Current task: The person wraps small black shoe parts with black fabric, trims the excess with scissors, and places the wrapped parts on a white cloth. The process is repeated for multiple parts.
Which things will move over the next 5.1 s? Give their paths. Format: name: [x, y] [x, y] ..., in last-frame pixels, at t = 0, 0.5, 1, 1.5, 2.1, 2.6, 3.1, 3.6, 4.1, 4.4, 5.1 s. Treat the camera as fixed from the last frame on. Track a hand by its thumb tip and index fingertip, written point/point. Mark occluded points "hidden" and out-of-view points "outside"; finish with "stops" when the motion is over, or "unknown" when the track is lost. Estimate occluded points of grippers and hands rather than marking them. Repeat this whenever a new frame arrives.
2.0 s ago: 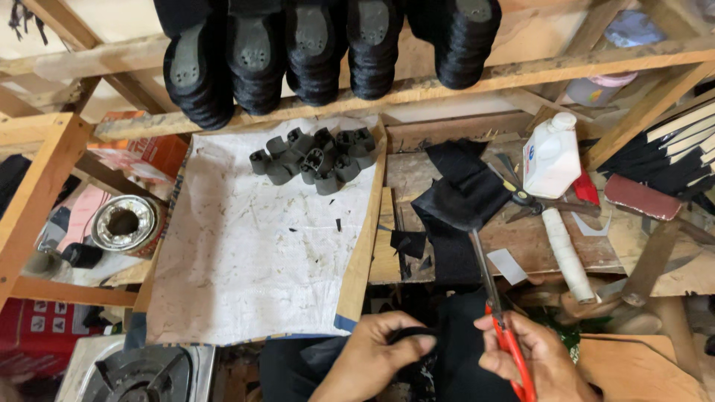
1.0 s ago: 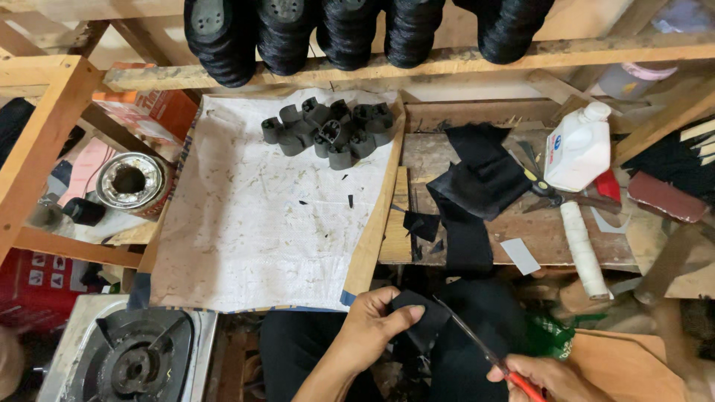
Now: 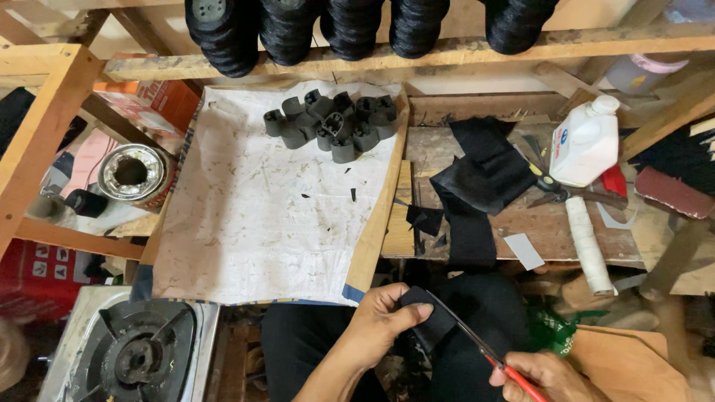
red-handled scissors: [495, 361] [489, 358] [500, 324] [520, 211] stops
black fabric strip: [429, 316] [438, 324] [427, 314] [421, 288] [455, 231] [449, 236] [450, 237] [452, 235] [442, 318] [435, 334] [437, 335]
small black shoe heel: [333, 124] [333, 124] [333, 124] [333, 124] [333, 124] [334, 124] [312, 129] [362, 232] [382, 289] [397, 303] [403, 309]
left hand: [427, 310]/[421, 315] [436, 318]/[431, 323] [425, 309]/[425, 313] [421, 290]/[423, 281] [401, 202]/[395, 185] [350, 134]/[323, 110] [332, 125]/[310, 121] [371, 231]/[364, 210] [389, 292]/[387, 266] [393, 307]/[398, 278] [398, 315]/[404, 280]
right hand: [505, 389]/[501, 386] [498, 387]/[490, 374] [503, 346]/[501, 343] [522, 229]/[542, 216] [466, 219]/[465, 222] [461, 225]/[463, 227] [464, 228]/[465, 230] [464, 227]/[463, 223] [444, 303]/[437, 297] [430, 317]/[432, 313] [427, 310]/[433, 309]

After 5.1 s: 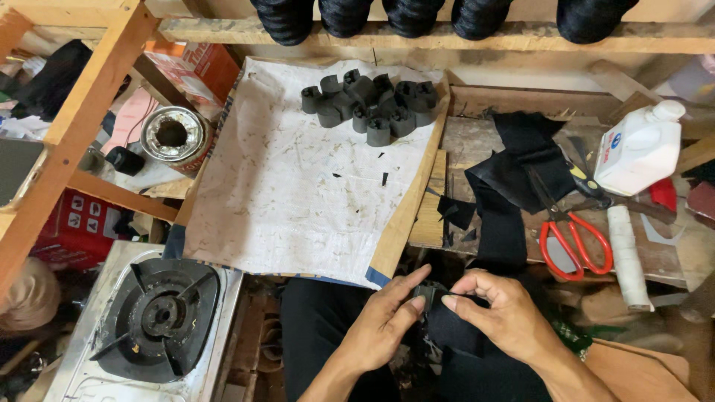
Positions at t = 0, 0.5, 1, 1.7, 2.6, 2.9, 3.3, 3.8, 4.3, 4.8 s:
black fabric strip: [456, 328] [458, 331] [455, 333] [459, 349] [464, 351] [465, 357] [459, 362] [457, 361] [467, 357] [463, 374]
small black shoe heel: [427, 298] [428, 303] [428, 308] [429, 313] [429, 313] [433, 322] [432, 335] [437, 331] [427, 322] [433, 349]
left hand: [420, 303]/[428, 269] [434, 319]/[429, 273] [437, 318]/[433, 290] [434, 334]/[427, 292] [434, 342]/[424, 290] [430, 351]/[425, 304] [421, 364]/[429, 318] [424, 353]/[438, 310] [436, 351]/[423, 296] [425, 382]/[436, 325]
right hand: [448, 302]/[453, 303] [450, 303]/[455, 303] [450, 306]/[456, 307] [460, 332]/[464, 324] [455, 338]/[460, 323] [470, 340]/[478, 336] [467, 338]/[471, 334] [459, 342]/[461, 336] [461, 351]/[465, 330] [467, 347]/[470, 344]

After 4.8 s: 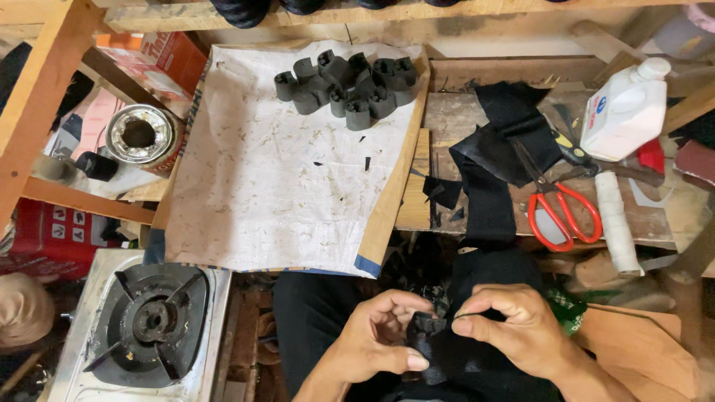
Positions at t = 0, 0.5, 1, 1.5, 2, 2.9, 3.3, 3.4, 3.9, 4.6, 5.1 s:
red-handled scissors: [545, 185] [545, 185] [545, 185] [545, 185] [545, 185] [545, 186] [545, 190] [552, 198] [463, 321] [450, 312] [454, 314]
black fabric strip: [458, 352] [461, 332] [466, 339] [461, 343] [461, 333] [441, 204] [445, 207] [443, 207] [446, 210] [460, 216] [461, 218]
small black shoe heel: [425, 331] [436, 308] [426, 309] [428, 320] [432, 299] [381, 225] [389, 226] [388, 223] [389, 226] [403, 236] [403, 238]
left hand: [420, 363]/[428, 306] [428, 327]/[426, 277] [432, 339]/[425, 283] [428, 349]/[432, 299] [437, 330]/[420, 271] [388, 229]/[371, 210] [395, 235]/[378, 210] [395, 234]/[378, 208] [394, 237]/[378, 207] [405, 252]/[391, 213] [406, 253]/[392, 216]
right hand: [460, 325]/[463, 321] [459, 307]/[461, 305] [468, 327]/[475, 320] [453, 326]/[458, 316] [451, 307]/[459, 296] [551, 215]/[565, 197] [564, 234]/[568, 209] [576, 235]/[572, 212] [470, 326]/[454, 335] [452, 325]/[451, 331] [452, 335]/[449, 332]

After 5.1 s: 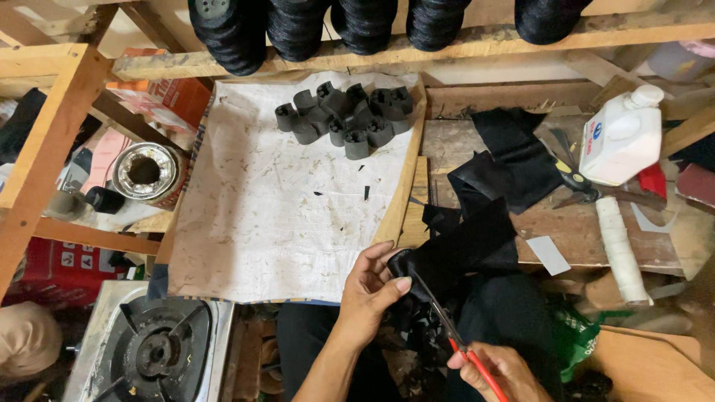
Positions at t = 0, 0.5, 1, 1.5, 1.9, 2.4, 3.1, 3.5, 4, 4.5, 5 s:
red-handled scissors: [459, 343] [450, 331] [447, 326] [452, 330] [452, 325] [454, 325] [447, 310] [475, 288] [516, 210] stops
black fabric strip: [463, 243] [464, 245] [460, 244] [459, 249] [453, 252] stops
small black shoe heel: [403, 267] [405, 269] [404, 267] [405, 266] [406, 264] [404, 262] [409, 269] [411, 267] [420, 277] [433, 292] [435, 308]
left hand: [407, 283]/[392, 245] [409, 287]/[397, 247] [406, 285]/[396, 244] [407, 282]/[398, 243] [410, 281]/[398, 241] [406, 277]/[395, 239] [412, 286]/[404, 245] [407, 282]/[398, 243] [421, 302]/[410, 256] [432, 325]/[425, 277] [432, 340]/[428, 288]
right hand: [458, 365]/[455, 361] [458, 356]/[444, 353] [456, 348]/[448, 349] [454, 350]/[452, 351] [458, 344]/[448, 345] [453, 338]/[445, 333] [454, 329]/[445, 332] [493, 303]/[465, 306] [514, 241]/[529, 219] [450, 316]/[457, 306] [456, 322]/[459, 321]

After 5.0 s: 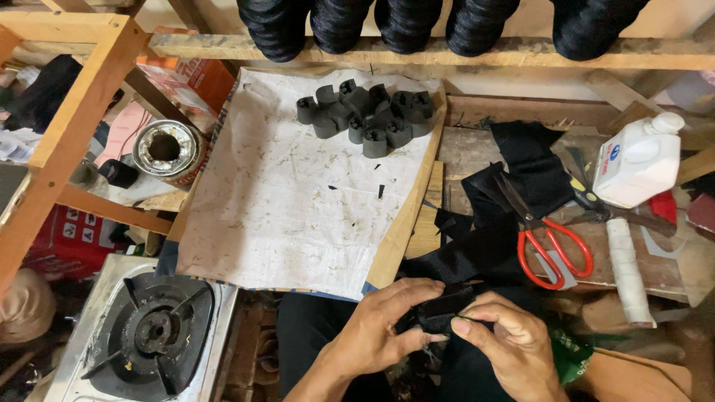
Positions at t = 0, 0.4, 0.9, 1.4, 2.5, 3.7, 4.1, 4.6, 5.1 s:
red-handled scissors: [532, 223] [532, 223] [532, 223] [532, 223] [533, 225] [470, 330] stops
small black shoe heel: [441, 312] [444, 321] [458, 334] [459, 349] [399, 303] [404, 299] [405, 303] [403, 290] [406, 297]
left hand: [437, 342]/[437, 291] [438, 348]/[444, 302] [444, 360]/[448, 306] [448, 376]/[458, 327] [410, 310]/[387, 263] [424, 319]/[416, 272] [428, 322]/[420, 277] [423, 309]/[402, 266] [426, 313]/[400, 270]
right hand: [459, 328]/[462, 327] [463, 332]/[465, 330] [455, 360]/[469, 304] [455, 359]/[460, 330] [549, 268]/[567, 253] [470, 366]/[481, 317] [468, 377]/[480, 325] [464, 376]/[479, 321] [470, 366]/[478, 326]

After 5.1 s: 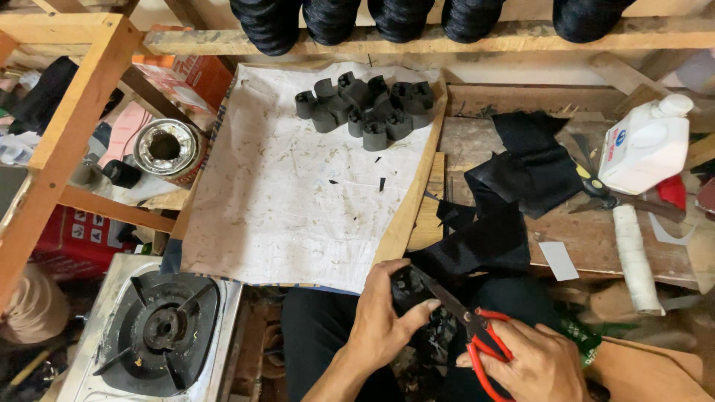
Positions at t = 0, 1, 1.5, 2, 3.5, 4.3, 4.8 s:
red-handled scissors: [473, 323] [476, 334] [476, 339] [476, 333] [540, 257] [531, 253] [548, 228]
left hand: [430, 305]/[403, 263] [425, 309]/[399, 273] [420, 313]/[399, 279] [419, 315]/[396, 280] [394, 298]/[400, 268] [411, 323]/[408, 277] [386, 300]/[397, 268]
right hand: [475, 357]/[483, 317] [476, 384]/[488, 338] [475, 377]/[483, 339] [471, 375]/[482, 329] [535, 285]/[566, 284] [527, 282]/[544, 270] [546, 255]/[574, 245]

